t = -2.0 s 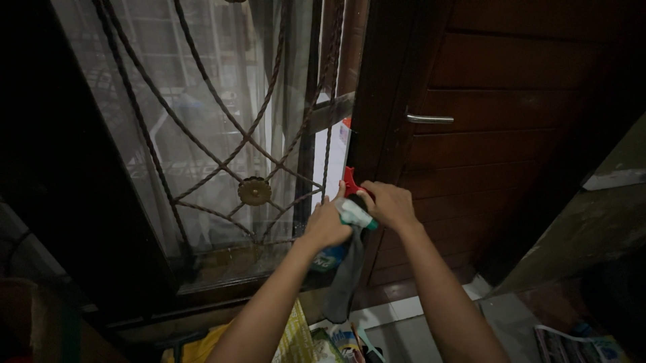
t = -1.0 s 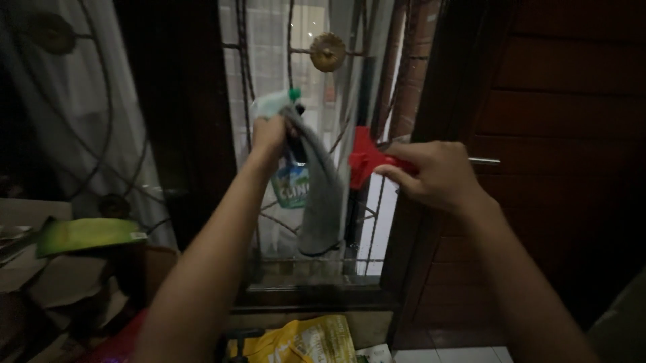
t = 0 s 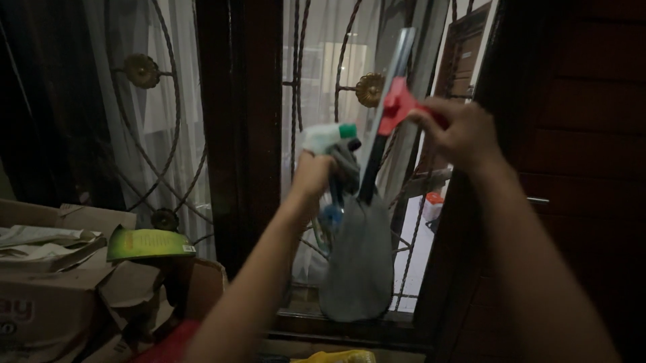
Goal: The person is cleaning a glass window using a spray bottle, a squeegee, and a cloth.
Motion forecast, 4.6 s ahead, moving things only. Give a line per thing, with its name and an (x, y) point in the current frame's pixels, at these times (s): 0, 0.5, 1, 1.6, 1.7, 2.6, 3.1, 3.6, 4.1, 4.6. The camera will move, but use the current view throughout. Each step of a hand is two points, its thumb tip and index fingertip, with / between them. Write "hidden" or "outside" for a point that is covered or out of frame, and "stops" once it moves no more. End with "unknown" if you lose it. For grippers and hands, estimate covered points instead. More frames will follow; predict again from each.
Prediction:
spray bottle of blue cleaner: (327, 197) (316, 295) (316, 330) (304, 327) (304, 327) (316, 314) (316, 309) (324, 311) (334, 311) (344, 308)
red-handled squeegee: (397, 105) (365, 183) (308, 272) (300, 277) (298, 278) (304, 260) (309, 261) (316, 261) (326, 262) (337, 261)
gray cleaning cloth: (358, 252) (338, 337) outside (315, 357) (315, 355) (330, 335) (330, 337) (333, 337) (338, 340) (346, 339)
left hand: (331, 165)/(333, 151) (315, 280)/(316, 257) (319, 313)/(309, 279) (307, 307)/(290, 276) (309, 305)/(290, 275) (318, 301)/(298, 263) (319, 298)/(302, 261) (325, 299)/(310, 262) (336, 301)/(318, 262) (347, 298)/(329, 261)
right hand: (410, 116)/(419, 119) (376, 199)/(378, 196) (317, 284)/(320, 276) (307, 284)/(310, 279) (306, 285)/(308, 282) (315, 269)/(316, 263) (317, 270)/(321, 266) (325, 270)/(328, 265) (334, 272)/(336, 268) (345, 272)/(348, 266)

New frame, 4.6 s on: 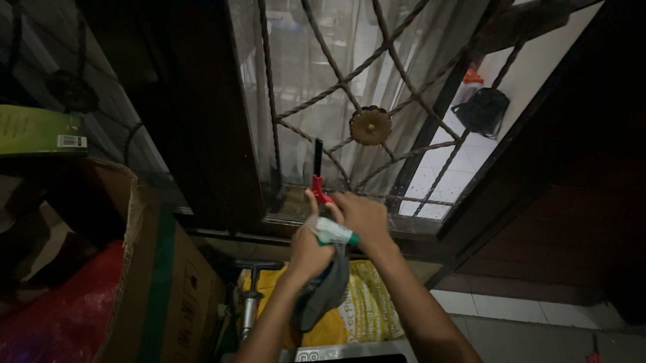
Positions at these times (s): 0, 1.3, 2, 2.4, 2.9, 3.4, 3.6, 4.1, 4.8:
spray bottle of blue cleaner: (325, 252) (352, 254) (372, 259) (391, 282) (392, 286) (390, 282) (392, 276) (407, 265) (440, 275)
red-handled squeegee: (319, 191) (347, 192) (362, 191) (365, 193) (372, 195) (386, 196) (393, 197) (407, 196) (441, 207)
gray cleaning cloth: (325, 291) (344, 296) (363, 297) (385, 313) (391, 319) (390, 315) (392, 309) (392, 302) (423, 310)
left hand: (331, 238)/(307, 190) (359, 244)/(334, 191) (381, 253)/(345, 191) (403, 284)/(373, 220) (403, 287)/(377, 223) (399, 281)/(377, 219) (404, 272)/(380, 210) (423, 255)/(394, 194) (450, 270)/(427, 204)
right hand: (329, 207)/(334, 197) (356, 207)/(359, 197) (373, 206)/(376, 196) (378, 208)/(384, 199) (384, 210)/(389, 201) (396, 212)/(402, 204) (403, 212)/(409, 205) (420, 213)/(426, 205) (453, 224)/(459, 215)

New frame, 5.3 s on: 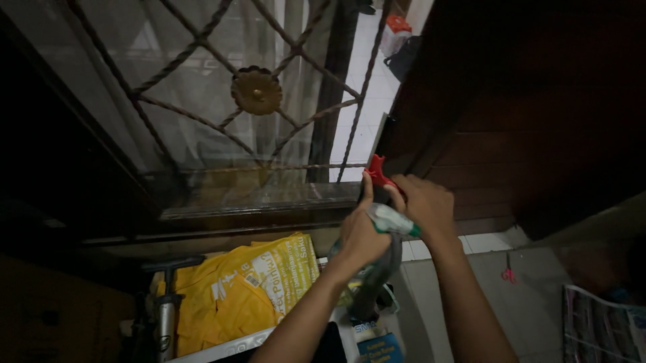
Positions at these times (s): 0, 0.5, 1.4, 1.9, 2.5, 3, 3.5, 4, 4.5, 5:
spray bottle of blue cleaner: (378, 238) (282, 267) outside outside outside (389, 361) hidden hidden hidden hidden
red-handled squeegee: (376, 171) (411, 207) (296, 318) (314, 253) (393, 276) outside hidden hidden hidden hidden
gray cleaning cloth: (372, 277) (308, 299) outside outside outside outside hidden hidden hidden hidden
left hand: (389, 226)/(358, 169) (287, 253)/(287, 229) (226, 340)/(222, 308) outside/(189, 360) outside (393, 320)/(401, 254) unknown
right hand: (387, 186)/(394, 179) (417, 227)/(429, 221) (313, 334)/(314, 336) (340, 276)/(331, 268) (418, 315)/(381, 320) outside unknown

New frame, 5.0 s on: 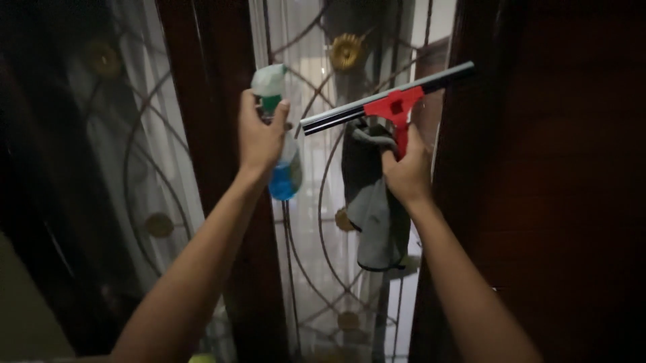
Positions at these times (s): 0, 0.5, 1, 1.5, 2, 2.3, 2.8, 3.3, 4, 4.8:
spray bottle of blue cleaner: (279, 136) (252, 47) (251, 14) (249, 1) outside outside outside (314, 3) (327, 120) (249, 4)
red-handled squeegee: (395, 106) (372, 39) (390, 28) (401, 21) (433, 33) (452, 39) (458, 37) (441, 39) (450, 60) (421, 64)
gray cleaning cloth: (373, 197) (379, 155) (390, 152) (400, 149) (423, 162) (445, 165) (446, 163) (435, 163) (449, 179) (426, 178)
left hand: (287, 102)/(274, 97) outside outside outside outside outside outside outside (342, 76)/(331, 79) outside
right hand: (389, 146)/(397, 128) (381, 87)/(391, 62) (398, 79)/(406, 59) (408, 78)/(416, 52) (432, 82)/(442, 63) (452, 84)/(465, 75) (458, 84)/(472, 70) (445, 87)/(457, 71) (455, 105)/(467, 90) (427, 107)/(436, 87)

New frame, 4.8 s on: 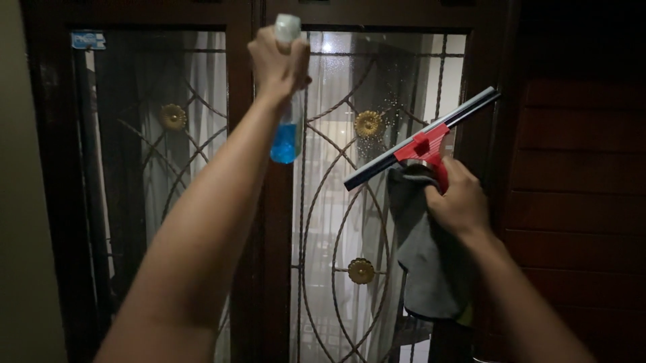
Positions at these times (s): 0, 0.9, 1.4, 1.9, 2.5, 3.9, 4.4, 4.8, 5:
spray bottle of blue cleaner: (287, 96) (308, 231) (308, 275) (343, 120) (380, 125) (362, 211) (313, 157) (319, 184) (320, 200)
red-handled squeegee: (425, 147) (414, 190) (407, 220) (449, 186) (427, 208) (423, 257) (451, 168) (445, 154) (448, 159)
gray cleaning cloth: (431, 247) (423, 289) (418, 308) (436, 282) (416, 304) (406, 332) (402, 258) (405, 250) (408, 255)
left hand: (294, 33)/(296, 48) (326, 192)/(313, 183) (323, 238)/(319, 232) (365, 73)/(354, 75) (401, 79)/(396, 84) (377, 182)/(372, 181) (327, 113)/(323, 120) (330, 147)/(327, 151) (331, 164)/(329, 168)
right hand: (431, 183)/(439, 167) (420, 223)/(429, 214) (415, 252)/(422, 238) (449, 218)/(456, 204) (429, 240)/(440, 223) (424, 285)/(434, 264) (436, 205)/(464, 185) (432, 194)/(459, 165) (435, 200)/(456, 177)

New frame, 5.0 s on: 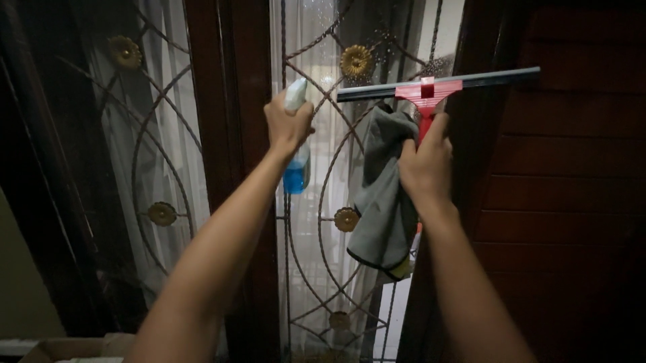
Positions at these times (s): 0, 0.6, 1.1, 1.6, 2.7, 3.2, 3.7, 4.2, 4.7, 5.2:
spray bottle of blue cleaner: (296, 141) (291, 266) (294, 331) (312, 168) (328, 185) (316, 296) (321, 351) (356, 176) (381, 160) (384, 181)
red-handled squeegee: (428, 95) (407, 160) (398, 200) (416, 154) (452, 106) (439, 160) (439, 183) (476, 143) (509, 114) (522, 146)
gray cleaning cloth: (384, 194) (375, 243) (374, 273) (375, 234) (398, 203) (395, 247) (401, 261) (417, 228) (435, 210) (450, 235)
left hand: (305, 102)/(304, 106) (299, 242)/(293, 242) (298, 304)/(294, 299) (324, 134)/(315, 118) (340, 150)/(335, 145) (324, 265)/(320, 265) (331, 317)/(323, 313) (371, 145)/(361, 135) (396, 121)/(387, 123) (398, 147)/(389, 147)
right hand: (412, 139)/(435, 114) (397, 196)/(412, 179) (392, 231)/(403, 216) (404, 188)/(421, 169) (434, 147)/(453, 125) (425, 197)/(440, 179) (427, 215)/(438, 201) (454, 182)/(478, 157) (479, 160)/(517, 134) (492, 185)/(519, 159)

